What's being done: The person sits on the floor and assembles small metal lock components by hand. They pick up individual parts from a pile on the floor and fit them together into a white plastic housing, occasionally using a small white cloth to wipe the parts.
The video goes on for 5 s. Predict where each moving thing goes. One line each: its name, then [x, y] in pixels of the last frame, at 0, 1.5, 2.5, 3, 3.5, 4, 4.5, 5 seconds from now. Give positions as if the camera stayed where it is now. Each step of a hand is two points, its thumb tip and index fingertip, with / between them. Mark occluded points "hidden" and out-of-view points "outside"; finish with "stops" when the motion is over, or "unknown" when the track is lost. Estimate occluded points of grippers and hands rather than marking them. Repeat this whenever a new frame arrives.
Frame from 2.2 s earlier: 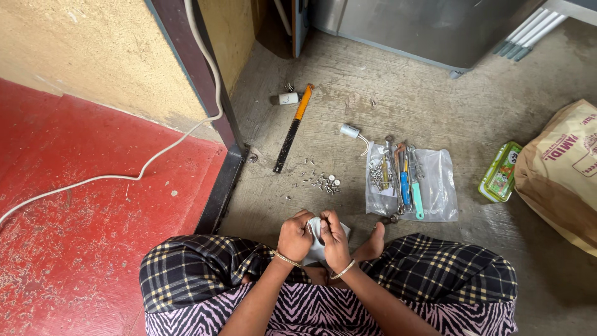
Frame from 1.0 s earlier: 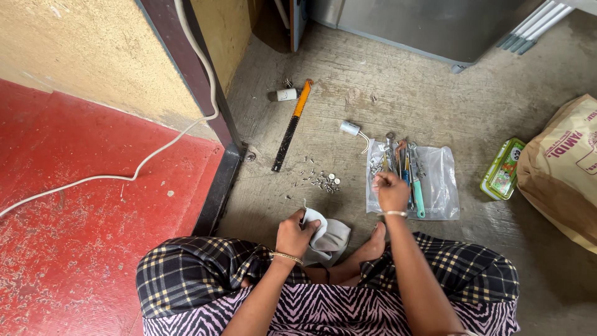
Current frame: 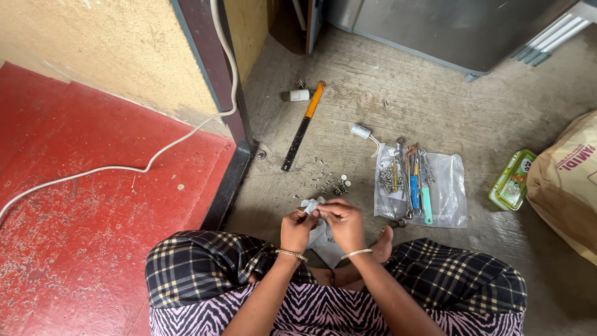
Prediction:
left hand: [316, 212]/[318, 218] [317, 214]/[317, 207] [325, 215]/[322, 223] [325, 222]/[321, 216] [328, 223]/[327, 214] [323, 214]/[319, 217] [321, 215]/[322, 218] [310, 224]/[310, 220]
right hand: [323, 211]/[320, 205] [325, 215]/[322, 209] [327, 224]/[326, 215] [333, 215]/[339, 216] [333, 216]/[332, 222] [327, 222]/[326, 215] [356, 194]/[356, 202] [361, 186]/[359, 182]

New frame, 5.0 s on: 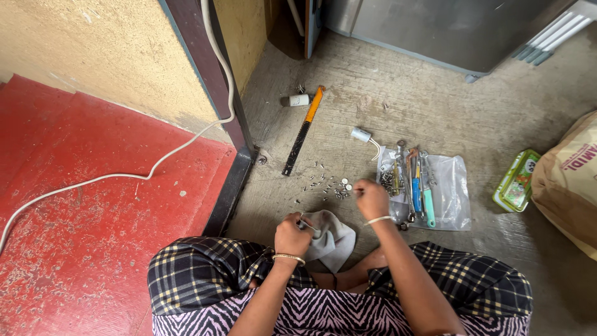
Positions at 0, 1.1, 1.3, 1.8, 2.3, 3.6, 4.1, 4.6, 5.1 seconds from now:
small metal screw: hidden hidden [341, 191] [315, 214] [326, 212] hidden [327, 211] [333, 211] [326, 208]
left hand: [307, 229]/[307, 225] [309, 215]/[311, 210] [303, 213]/[307, 210] [307, 215]/[308, 214] [304, 215]/[307, 213] [310, 218]/[312, 216] [313, 219]/[309, 201] [303, 215]/[301, 203] [311, 218]/[308, 199]
right hand: [359, 189]/[356, 185] [345, 193]/[341, 189] [339, 193]/[340, 190] [320, 215]/[320, 210] [328, 213]/[334, 208] [328, 212]/[332, 205] [332, 212]/[333, 205] [337, 212]/[337, 207] [331, 208]/[335, 204]

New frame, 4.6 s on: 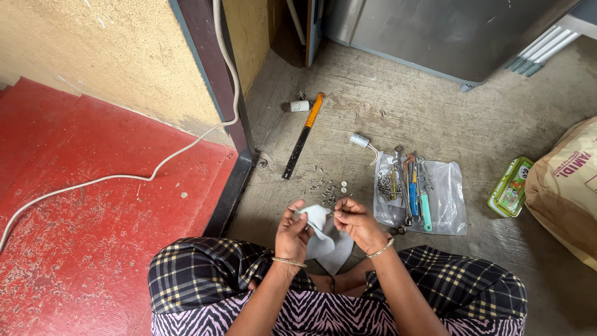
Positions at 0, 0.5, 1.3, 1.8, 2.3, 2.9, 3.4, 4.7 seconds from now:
small metal screw: [333, 212] [327, 209] hidden hidden hidden [323, 210] [320, 213] hidden
left hand: [304, 215]/[302, 204] [312, 218]/[309, 200] [310, 216]/[304, 197] [311, 216]/[303, 196] [310, 217]/[303, 195] [311, 216]/[303, 195] [313, 218]/[305, 196] [316, 220]/[298, 198]
right hand: [337, 212]/[337, 208] [331, 209]/[336, 205] [327, 213]/[334, 210] [327, 212]/[338, 205] [320, 222]/[326, 215] [328, 214]/[329, 209] [323, 217]/[326, 214] [328, 221]/[331, 216]

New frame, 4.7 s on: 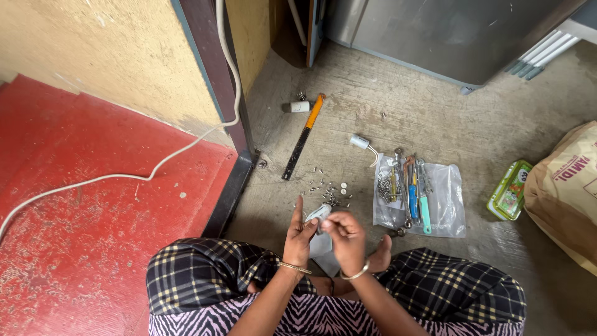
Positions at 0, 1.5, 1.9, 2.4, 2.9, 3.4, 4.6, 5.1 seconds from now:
left hand: [317, 221]/[299, 199] [312, 225]/[297, 201] [308, 223]/[299, 199] [314, 224]/[308, 203] [316, 230]/[304, 216] [313, 227]/[321, 234] [318, 231]/[313, 216] [315, 224]/[310, 214]
right hand: [329, 222]/[332, 218] [336, 214]/[338, 212] [328, 219]/[336, 211] [327, 221]/[330, 207] [333, 229]/[334, 222] [389, 188]/[396, 182] [346, 196]/[344, 191] [334, 211]/[333, 211]

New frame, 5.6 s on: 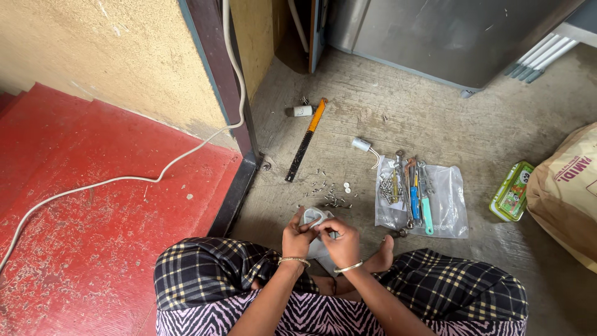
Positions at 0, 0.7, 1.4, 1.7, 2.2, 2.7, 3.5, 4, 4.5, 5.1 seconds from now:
small white cloth: [319, 239] [319, 240] [321, 234] [320, 246] [316, 255] [328, 243] stops
small metal screw: [318, 231] hidden hidden hidden hidden hidden [325, 218] [327, 217] [332, 215] [338, 213]
left hand: [315, 230]/[303, 208] [318, 235]/[314, 218] [307, 214]/[315, 209] [314, 255]/[304, 252] [289, 245]/[288, 246] [328, 224]/[329, 217] [321, 227]/[314, 212] [316, 220]/[312, 211] [318, 228]/[313, 214] [322, 226]/[314, 211]
right hand: [324, 228]/[322, 226] [325, 229]/[324, 228] [338, 163]/[341, 158] [343, 232]/[349, 226] [342, 244]/[341, 242] [336, 232]/[336, 227] [338, 226]/[329, 216] [328, 225]/[326, 215] [331, 232]/[327, 225] [339, 221]/[333, 212]

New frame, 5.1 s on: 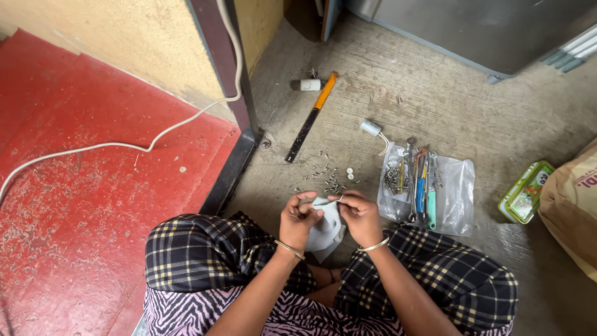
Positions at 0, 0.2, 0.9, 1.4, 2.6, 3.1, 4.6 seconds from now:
small white cloth: [325, 229] [322, 230] [332, 240] [325, 232] [324, 226] stops
left hand: [321, 211]/[314, 194] [323, 211]/[315, 195] [335, 245]/[332, 238] [317, 219]/[318, 201] [319, 221]/[312, 188] [314, 222]/[314, 186] [325, 214]/[317, 203]
right hand: [339, 207]/[334, 197] [337, 214]/[334, 206] [394, 172]/[389, 168] [340, 197]/[338, 192] [332, 203]/[341, 193] [333, 205]/[334, 195] [330, 219]/[324, 209]

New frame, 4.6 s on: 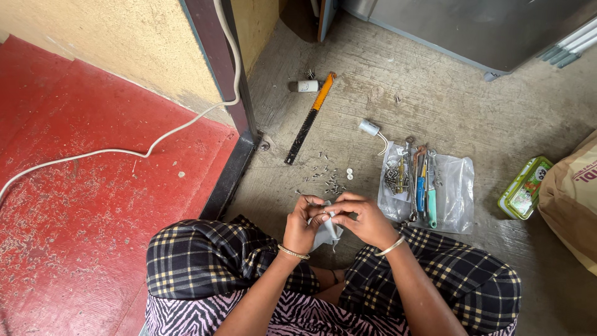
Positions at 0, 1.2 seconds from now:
left hand: [327, 216]/[318, 205] [321, 230]/[300, 209]
right hand: [332, 221]/[326, 211] [354, 170]/[350, 163]

